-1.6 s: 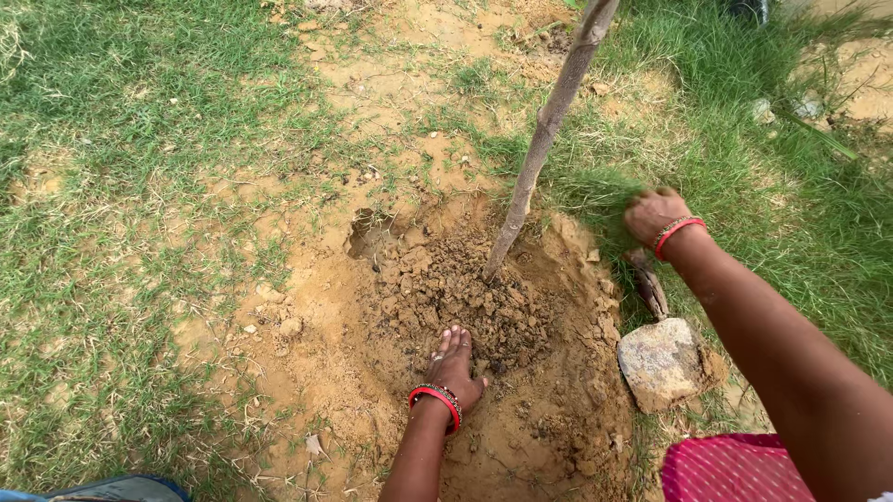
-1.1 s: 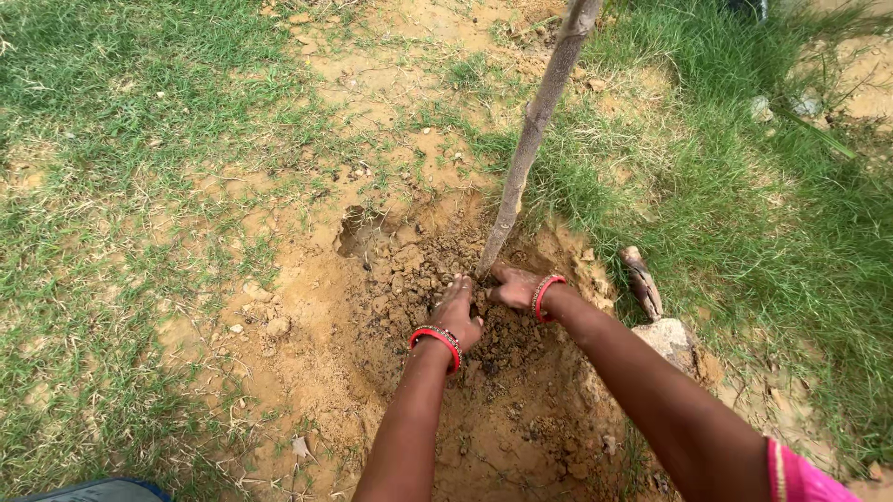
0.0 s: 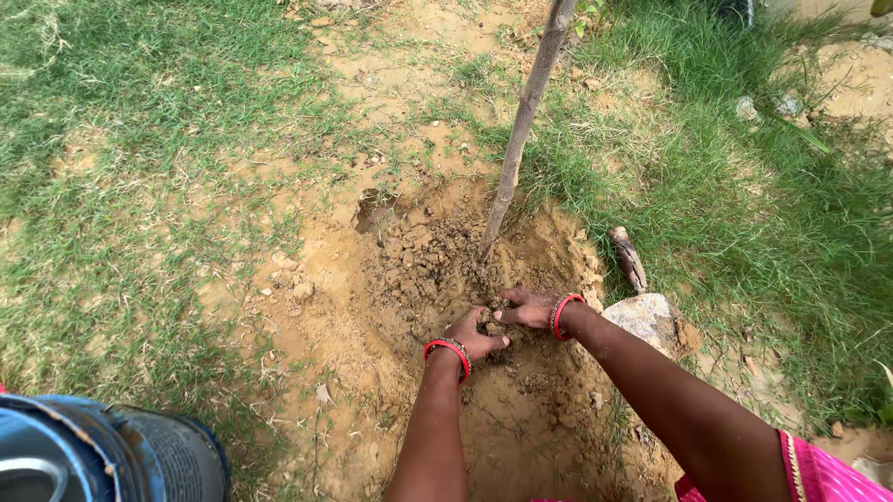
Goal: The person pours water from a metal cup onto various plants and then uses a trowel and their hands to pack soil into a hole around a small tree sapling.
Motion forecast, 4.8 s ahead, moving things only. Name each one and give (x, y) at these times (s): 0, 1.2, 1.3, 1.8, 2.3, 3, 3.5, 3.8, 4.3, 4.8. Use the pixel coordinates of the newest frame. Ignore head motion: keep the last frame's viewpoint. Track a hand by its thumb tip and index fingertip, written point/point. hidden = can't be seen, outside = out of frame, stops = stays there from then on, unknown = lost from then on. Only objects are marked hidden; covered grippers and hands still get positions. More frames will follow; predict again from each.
left hand: (506, 344)/(477, 307) (512, 444)/(498, 402) (493, 404)/(490, 391) (489, 384)/(477, 354) (526, 457)/(491, 382) (434, 299)/(435, 270) (435, 286)/(437, 282) (438, 296)/(435, 301) (419, 361)/(411, 360) (399, 382)/(408, 355)
right hand: (495, 319)/(502, 293) (517, 426)/(510, 378) (523, 394)/(517, 360) (499, 391)/(504, 356) (513, 413)/(508, 379) (446, 262)/(453, 257) (453, 289)/(453, 290) (450, 308)/(456, 307) (433, 365)/(441, 364) (404, 418)/(421, 379)

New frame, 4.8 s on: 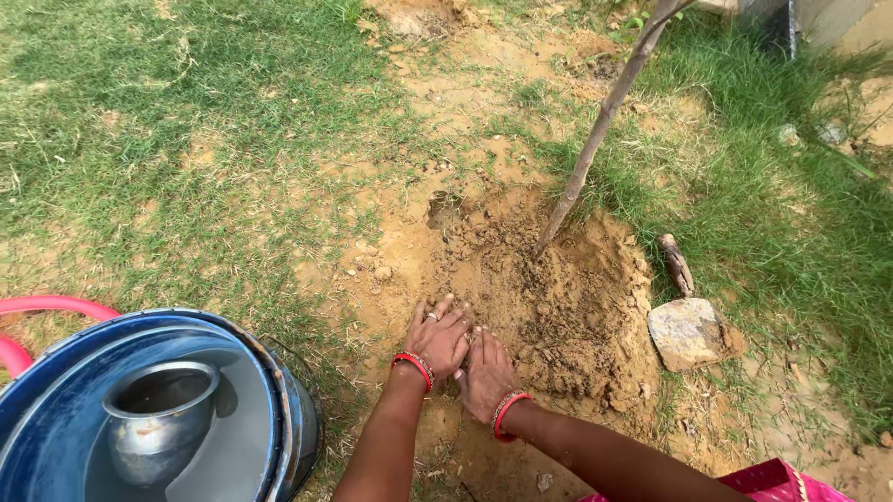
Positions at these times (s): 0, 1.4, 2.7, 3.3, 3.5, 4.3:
left hand: (462, 336)/(468, 316) (430, 322)/(408, 299) (404, 293)/(389, 270) (404, 293)/(391, 272) stops
right hand: (462, 372)/(477, 340) (433, 319)/(435, 300) (507, 230)/(514, 232) (480, 233)/(483, 243) (473, 225)/(477, 238) (456, 187)/(457, 203)

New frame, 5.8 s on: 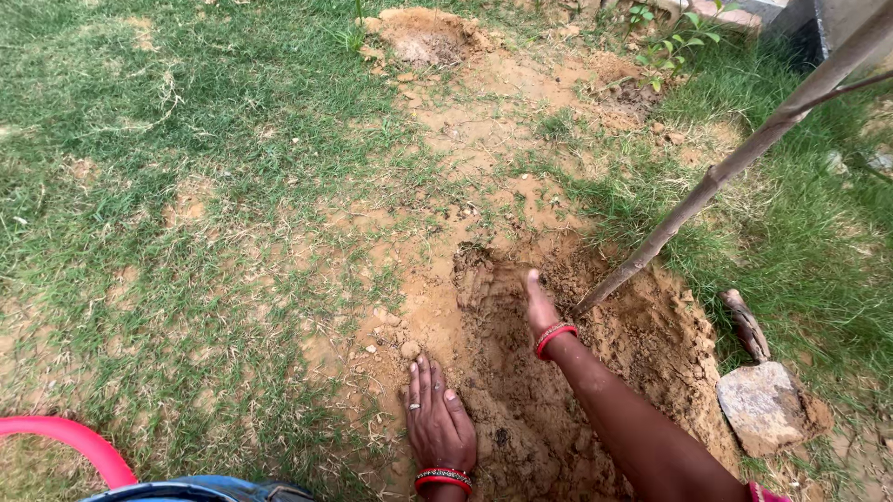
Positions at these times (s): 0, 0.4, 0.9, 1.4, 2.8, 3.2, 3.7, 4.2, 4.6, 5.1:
right hand: (526, 270)/(514, 270) (504, 318)/(494, 314) (479, 331)/(475, 322) (515, 316)/(512, 315) (586, 301)/(545, 289) (596, 327)/(559, 300) (580, 379)/(590, 338) (635, 405)/(639, 400) (681, 414)/(662, 379) (664, 454)/(637, 414)

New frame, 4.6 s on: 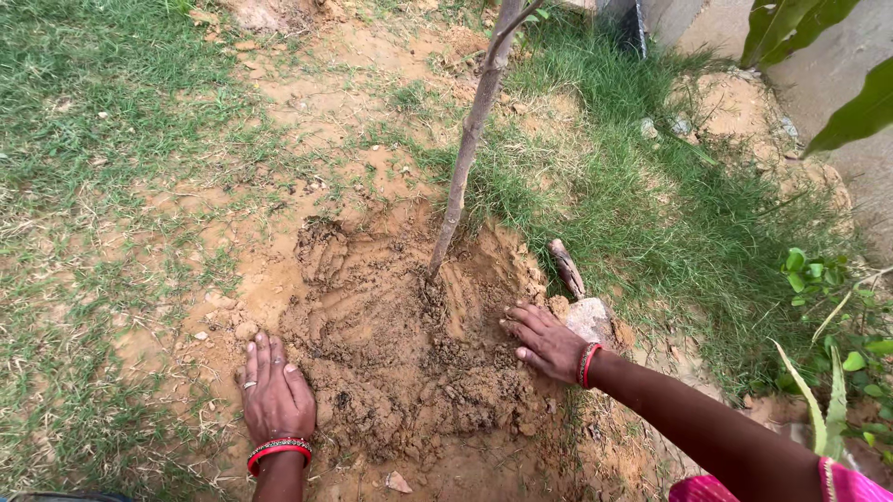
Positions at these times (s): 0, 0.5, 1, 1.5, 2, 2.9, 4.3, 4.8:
right hand: (515, 349)/(503, 321) (492, 382)/(479, 354) (403, 302)/(400, 267) (393, 283)/(404, 265) (417, 337)/(409, 323) (507, 374)/(486, 357) (392, 255)/(401, 240) (358, 297)/(371, 280)

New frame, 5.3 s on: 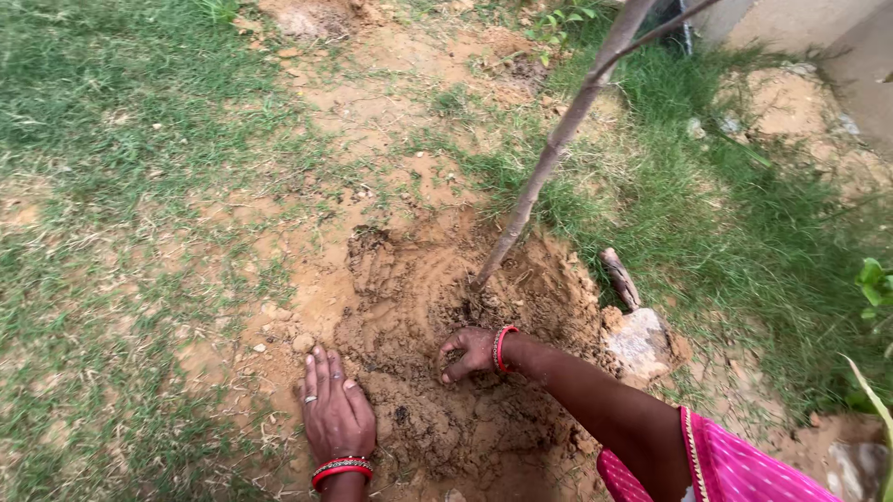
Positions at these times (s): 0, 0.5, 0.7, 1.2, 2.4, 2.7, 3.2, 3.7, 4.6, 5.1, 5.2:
right hand: (447, 381)/(442, 361) (539, 362)/(525, 361) (572, 323)/(559, 317) (576, 327)/(553, 302) (497, 335)/(507, 333) (460, 316)/(446, 294) (454, 289)/(454, 265) (500, 338)/(510, 331) (483, 315)/(496, 283) (461, 329)/(452, 313) (438, 326)/(426, 296)

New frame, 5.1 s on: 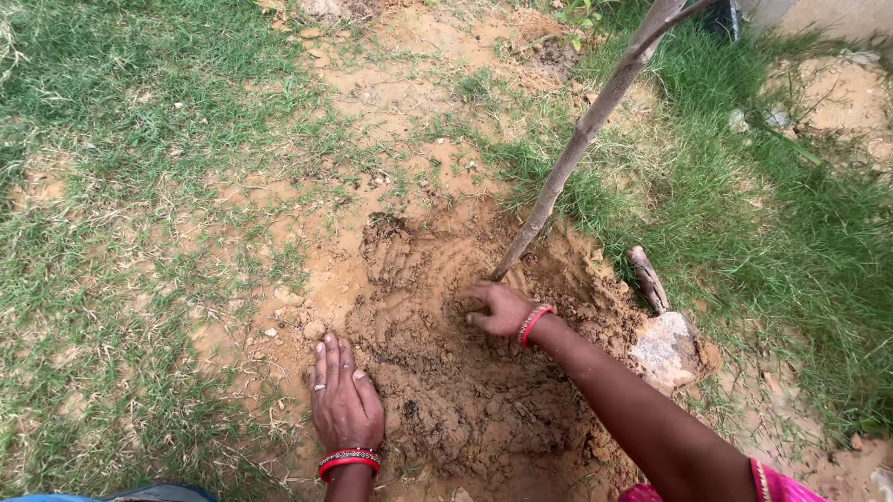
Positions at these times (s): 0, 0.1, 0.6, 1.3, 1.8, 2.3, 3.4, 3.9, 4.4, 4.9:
wooden-handled metal trowel: (663, 321) (663, 321) (663, 321) (663, 321) (658, 327) (431, 271) (433, 290) (444, 278) (450, 272) (429, 254)
left hand: (356, 374)/(340, 340) (356, 375)/(341, 340) (356, 374)/(341, 341) (462, 340)/(463, 340) (389, 370)/(395, 362) (393, 333)/(393, 309) (346, 383)/(335, 355) stops
right hand: (474, 326)/(466, 309) (451, 323)/(440, 291) (472, 354)/(467, 329) (631, 294)/(652, 268) (651, 319)/(674, 305) (433, 274)/(439, 264) (425, 258)/(428, 252) (440, 245)/(444, 220) (452, 229)/(459, 217) (438, 217)/(445, 211)

